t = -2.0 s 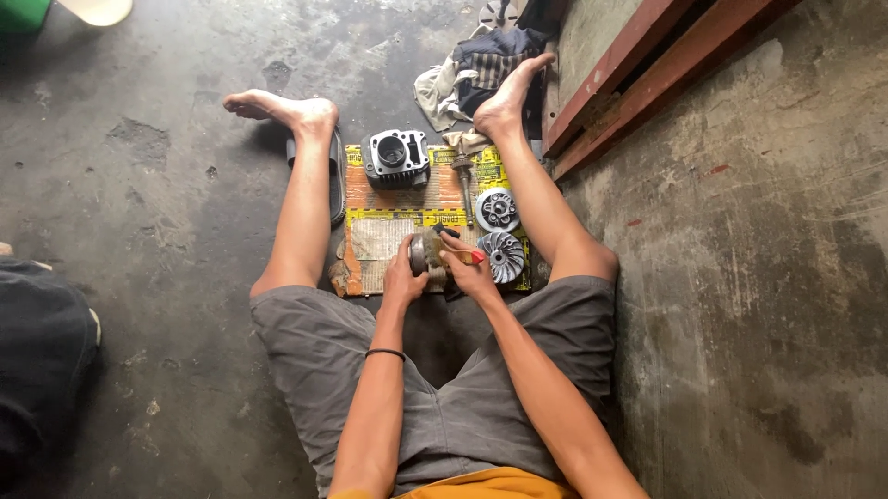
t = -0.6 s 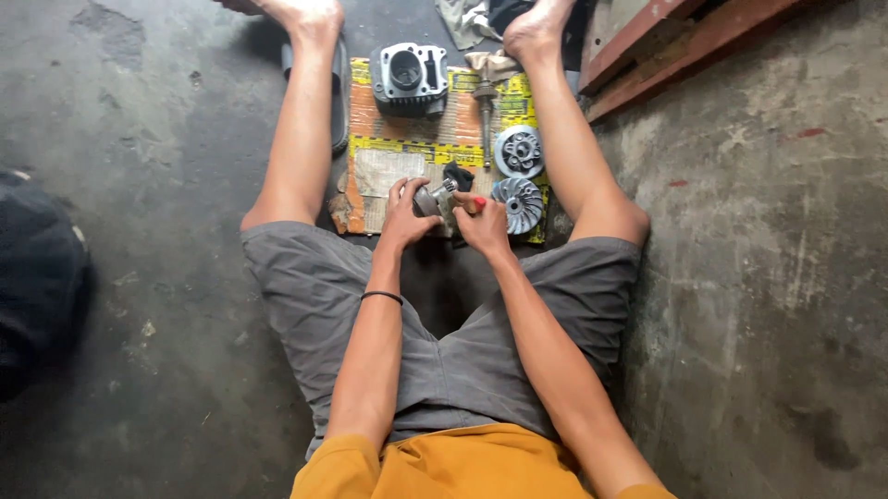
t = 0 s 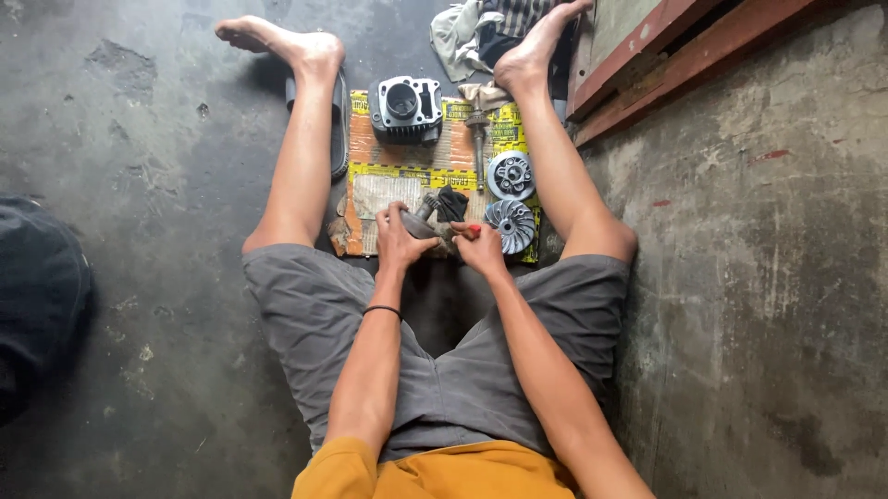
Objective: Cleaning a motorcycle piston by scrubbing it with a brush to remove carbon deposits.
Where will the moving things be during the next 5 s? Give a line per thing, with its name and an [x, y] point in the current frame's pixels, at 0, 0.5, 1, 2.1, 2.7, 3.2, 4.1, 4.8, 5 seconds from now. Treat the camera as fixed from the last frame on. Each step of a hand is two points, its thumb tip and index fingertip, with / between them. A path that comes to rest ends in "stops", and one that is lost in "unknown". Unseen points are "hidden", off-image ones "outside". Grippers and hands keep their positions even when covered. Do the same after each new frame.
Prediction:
left hand: [438, 241]/[406, 209] [444, 248]/[412, 217] [443, 245]/[411, 211] [444, 247]/[417, 222] [442, 242]/[410, 221] [438, 241]/[413, 219] [435, 245]/[399, 219] [441, 242]/[409, 218] [441, 240]/[409, 216]

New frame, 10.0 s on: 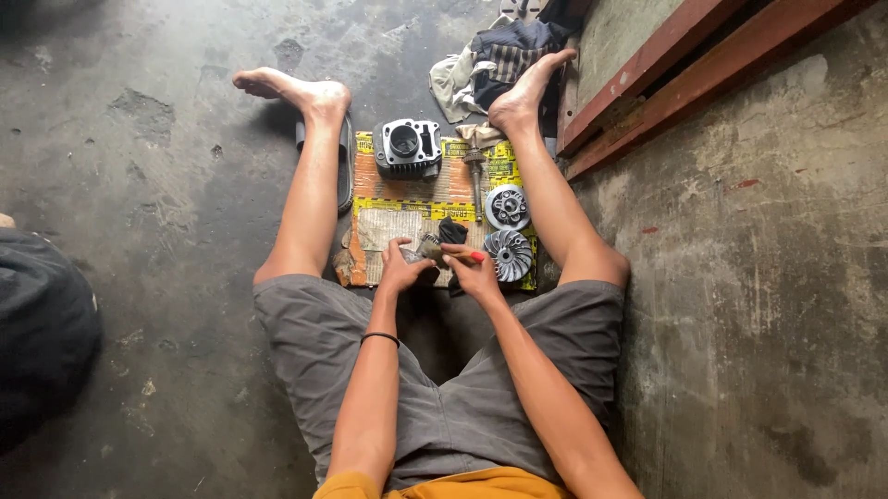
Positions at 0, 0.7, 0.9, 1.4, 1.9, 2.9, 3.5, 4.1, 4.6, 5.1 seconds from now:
left hand: [436, 263]/[409, 241] [435, 262]/[404, 235] [433, 261]/[403, 235] [434, 260]/[403, 239] [431, 256]/[397, 239] [435, 265]/[408, 240] [440, 270]/[405, 246] [433, 260]/[399, 244] [422, 254]/[396, 238] [416, 249]/[388, 233]

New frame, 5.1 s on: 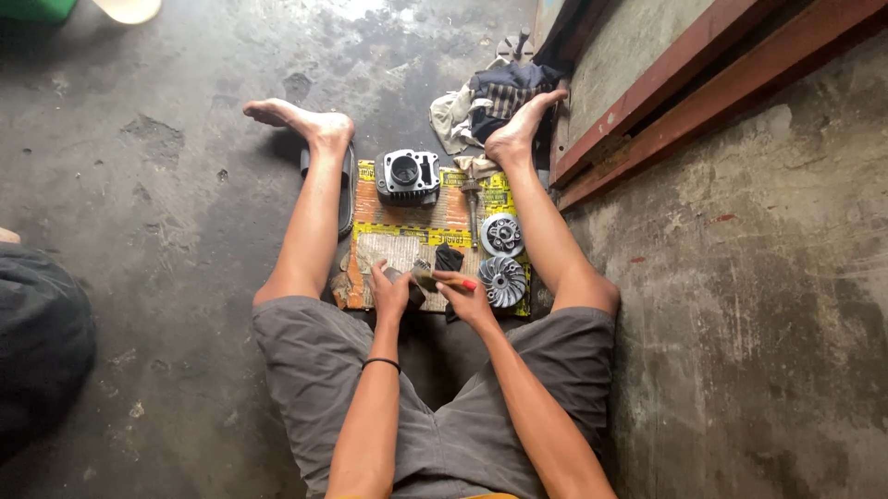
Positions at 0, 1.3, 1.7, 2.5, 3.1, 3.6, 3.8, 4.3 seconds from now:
round grey metal engine part with hollow shaft: [407, 281] [409, 282] [412, 282] [404, 279] [425, 279] stops
paintbrush with red-tipped wooden handle: [445, 281] [447, 281] [449, 283] [459, 281] [482, 262] [467, 276] [463, 269] [473, 265]
left hand: [413, 276]/[385, 259] [425, 296]/[393, 262] [430, 295]/[398, 262] [404, 283]/[389, 268] [413, 286]/[402, 270] [410, 281]/[403, 275] [398, 277]/[397, 275] [399, 286]/[388, 278]
right hand: [436, 288]/[432, 272] [437, 286]/[437, 272] [440, 288]/[440, 273] [451, 287]/[450, 272] [471, 266]/[478, 250] [463, 283]/[458, 271] [452, 273]/[450, 255] [459, 269]/[461, 254]

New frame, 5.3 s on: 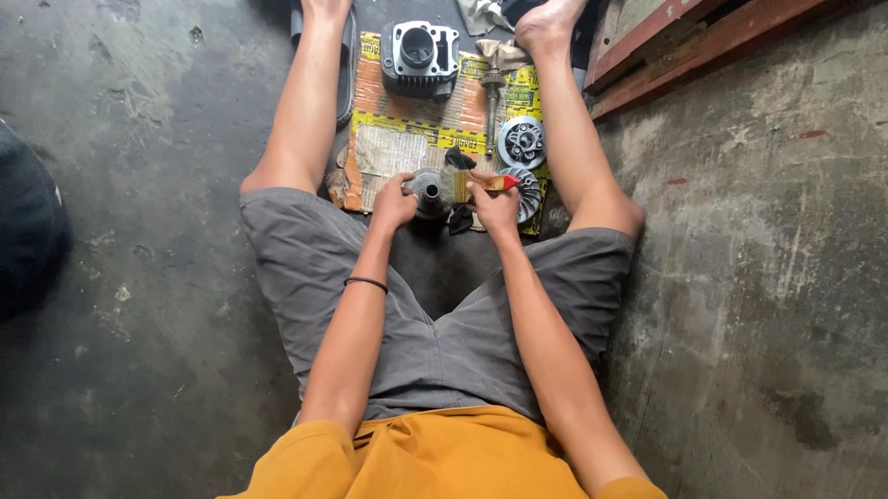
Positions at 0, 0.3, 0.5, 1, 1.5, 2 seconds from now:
left hand: [413, 199]/[412, 180] [420, 201]/[424, 175] [421, 199]/[429, 173] [411, 195]/[423, 172] [432, 209]/[436, 177] [435, 198]/[424, 179]
right hand: [467, 183]/[473, 170] [466, 189]/[469, 177] [464, 185]/[467, 171] [478, 184]/[481, 171] [489, 181]/[493, 171] [490, 181]/[489, 171]

